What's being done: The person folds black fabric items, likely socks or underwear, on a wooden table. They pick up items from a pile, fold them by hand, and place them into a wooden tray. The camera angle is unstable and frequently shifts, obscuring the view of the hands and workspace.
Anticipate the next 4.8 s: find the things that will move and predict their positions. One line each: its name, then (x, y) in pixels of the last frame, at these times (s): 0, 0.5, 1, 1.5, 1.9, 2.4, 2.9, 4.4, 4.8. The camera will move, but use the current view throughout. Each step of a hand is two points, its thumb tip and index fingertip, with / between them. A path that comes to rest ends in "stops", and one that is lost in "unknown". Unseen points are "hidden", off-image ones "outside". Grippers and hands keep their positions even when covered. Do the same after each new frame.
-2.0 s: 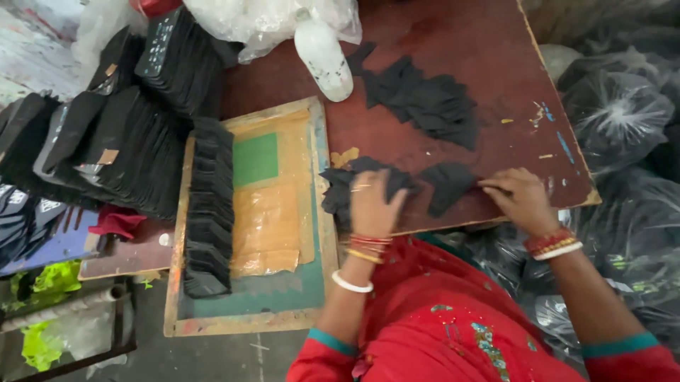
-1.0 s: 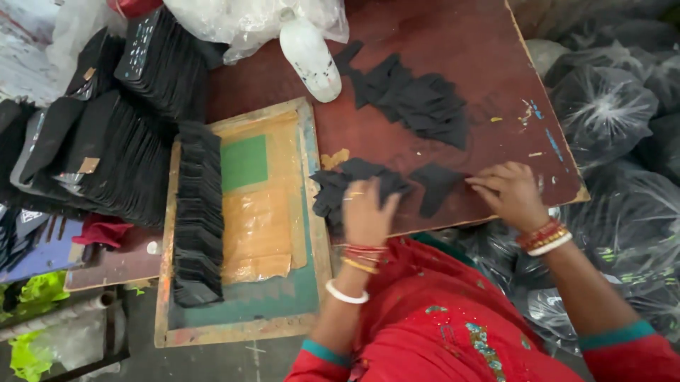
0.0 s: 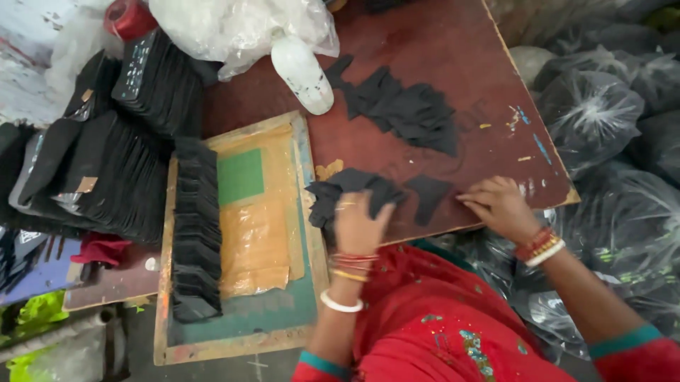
bundle of black fabric pieces: (427, 195) (421, 190) (400, 191) (363, 193) (375, 191) (387, 186) (412, 186) (419, 186) (422, 185)
left hand: (394, 207)/(373, 197) (428, 213)/(413, 207) (397, 216)/(387, 210) (386, 224)/(337, 198) (385, 225)/(351, 198) (396, 227)/(346, 183) (399, 208)/(386, 181) (420, 205)/(404, 174) (388, 219)/(371, 187)
right hand: (470, 205)/(463, 197) (443, 200)/(438, 196) (409, 195)/(398, 167) (346, 170)/(357, 151) (365, 190)/(376, 180) (390, 205)/(384, 168) (417, 205)/(407, 156) (425, 203)/(429, 153) (428, 201)/(429, 169)

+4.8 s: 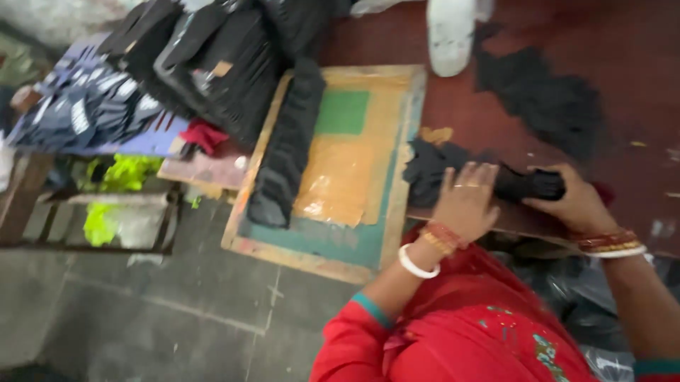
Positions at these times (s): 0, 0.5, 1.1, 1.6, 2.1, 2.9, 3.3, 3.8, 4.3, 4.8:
bundle of black fabric pieces: (530, 185) (494, 164) (272, 198) (278, 195) (271, 202) (270, 215) stops
bundle of black fabric pieces: (430, 172) (430, 172) (430, 172) (430, 172) (430, 172) (447, 168) (440, 170) (457, 176) (468, 174) (454, 178)
left hand: (487, 205)/(485, 166) (295, 223)/(278, 213) (299, 236)/(293, 225) (294, 196)/(266, 187) (295, 210)/(243, 197) (448, 207)/(447, 184) (442, 199)/(429, 188) (457, 211)/(450, 200) (462, 215)/(455, 201) (464, 223)/(459, 197)
right hand: (528, 204)/(543, 172) (481, 185)/(500, 149) (283, 214)/(286, 186) (322, 207)/(319, 179) (515, 160)/(515, 152) (503, 177)/(500, 160) (464, 166)/(445, 160) (492, 200)/(482, 165) (508, 175)/(512, 166) (478, 200)/(502, 184)

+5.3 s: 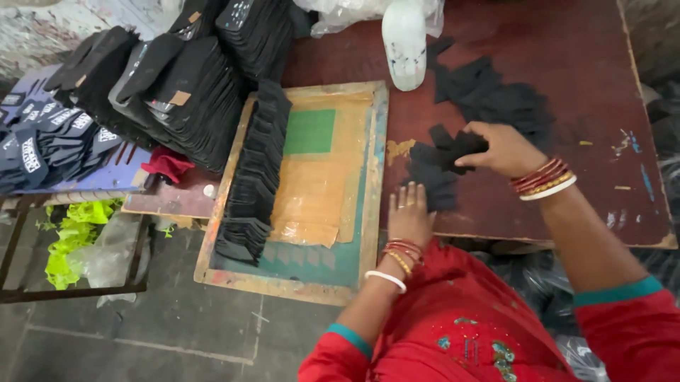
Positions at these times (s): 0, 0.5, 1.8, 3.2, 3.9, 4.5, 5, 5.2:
bundle of black fabric pieces: (443, 164) (429, 183) (442, 193) (450, 194) (412, 199) (234, 253) (242, 245) (246, 242)
left hand: (432, 213)/(412, 181) (407, 188)/(388, 176) (440, 218)/(422, 191) (436, 213)/(432, 178) (371, 235)/(361, 209) (244, 279)/(234, 270) (247, 256)/(235, 257) (265, 243)/(237, 236)
right hand: (461, 163)/(467, 131) (453, 192)/(439, 168) (443, 219)/(430, 179) (456, 204)/(455, 177) (429, 207)/(423, 176) (252, 257)/(245, 231) (263, 251)/(257, 225) (269, 247)/(258, 222)

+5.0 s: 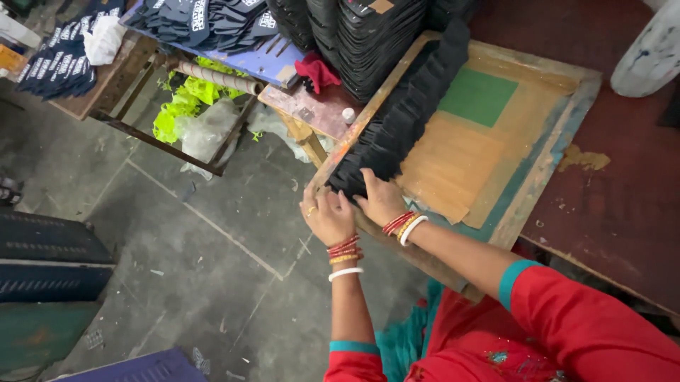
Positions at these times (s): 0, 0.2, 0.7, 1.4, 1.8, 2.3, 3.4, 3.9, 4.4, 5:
loose bunch of black fabric pieces: outside outside outside outside outside (658, 221) (650, 201) (666, 207) stops
left hand: (344, 192)/(332, 188) (366, 189)/(342, 170) (374, 189)/(339, 164) (432, 223)/(418, 205) (592, 285)/(596, 260) (611, 238)/(599, 202) (605, 247)/(613, 226) (629, 256)/(637, 234) (626, 253)/(624, 229) (591, 248)/(594, 226)
right hand: (356, 196)/(364, 168) (368, 194)/(369, 166) (388, 179)/(381, 185) (674, 196)/(663, 188) outside (650, 206)/(664, 199) (642, 257)/(643, 244) outside outside (619, 239)/(613, 227)

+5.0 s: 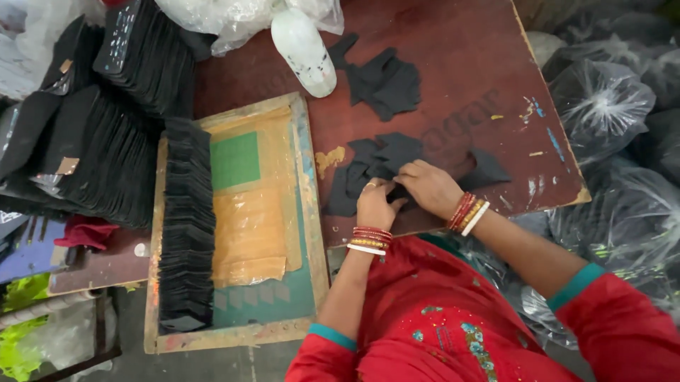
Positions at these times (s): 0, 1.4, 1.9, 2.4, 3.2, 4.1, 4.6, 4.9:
black fabric piece: hidden (417, 175) (430, 175) (499, 159) (499, 159) hidden hidden hidden
black fabric piece: hidden hidden hidden hidden hidden (406, 186) (441, 176) (501, 156)
left hand: (404, 199)/(395, 181) (408, 207)/(401, 190) (426, 203)/(417, 185) (447, 189)/(431, 171) (435, 197)/(425, 170) (412, 200)/(402, 184) (439, 196)/(426, 181) (499, 179)/(477, 153)
right hand: (407, 185)/(399, 178) (429, 197)/(421, 188) (476, 222)/(468, 212) (494, 215)/(488, 203) (480, 220)/(473, 210) (417, 184)/(408, 176) (478, 223)/(469, 212) (487, 234)/(482, 220)

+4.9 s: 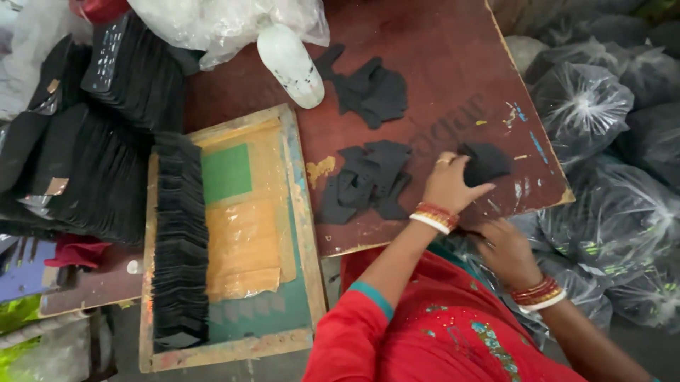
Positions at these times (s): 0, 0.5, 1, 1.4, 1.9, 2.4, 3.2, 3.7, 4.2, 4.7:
black fabric piece: hidden (393, 189) (401, 183) (482, 160) (479, 163) (479, 163) hidden hidden hidden hidden
black fabric piece: hidden hidden hidden (391, 199) (411, 207) (408, 196) (484, 159) (484, 159) (484, 159) hidden
black fabric piece: hidden hidden hidden hidden hidden hidden hidden (413, 188) (408, 195) (470, 155)
left hand: (483, 184)/(462, 160) (395, 204)/(387, 188) (401, 200)/(391, 187) (472, 178)/(456, 158) (412, 214)/(414, 208) (405, 216)/(396, 202) (450, 186)/(442, 175) (410, 202)/(401, 187) (410, 213)/(400, 197) (453, 170)/(445, 159)
right hand: (475, 239)/(470, 226) (406, 178)/(401, 168) (446, 214)/(431, 204) (478, 234)/(466, 221) (471, 214)/(461, 202) (438, 203)/(430, 193) (487, 233)/(479, 222) (463, 221)/(455, 211) (421, 206)/(414, 198) (476, 238)/(471, 228)

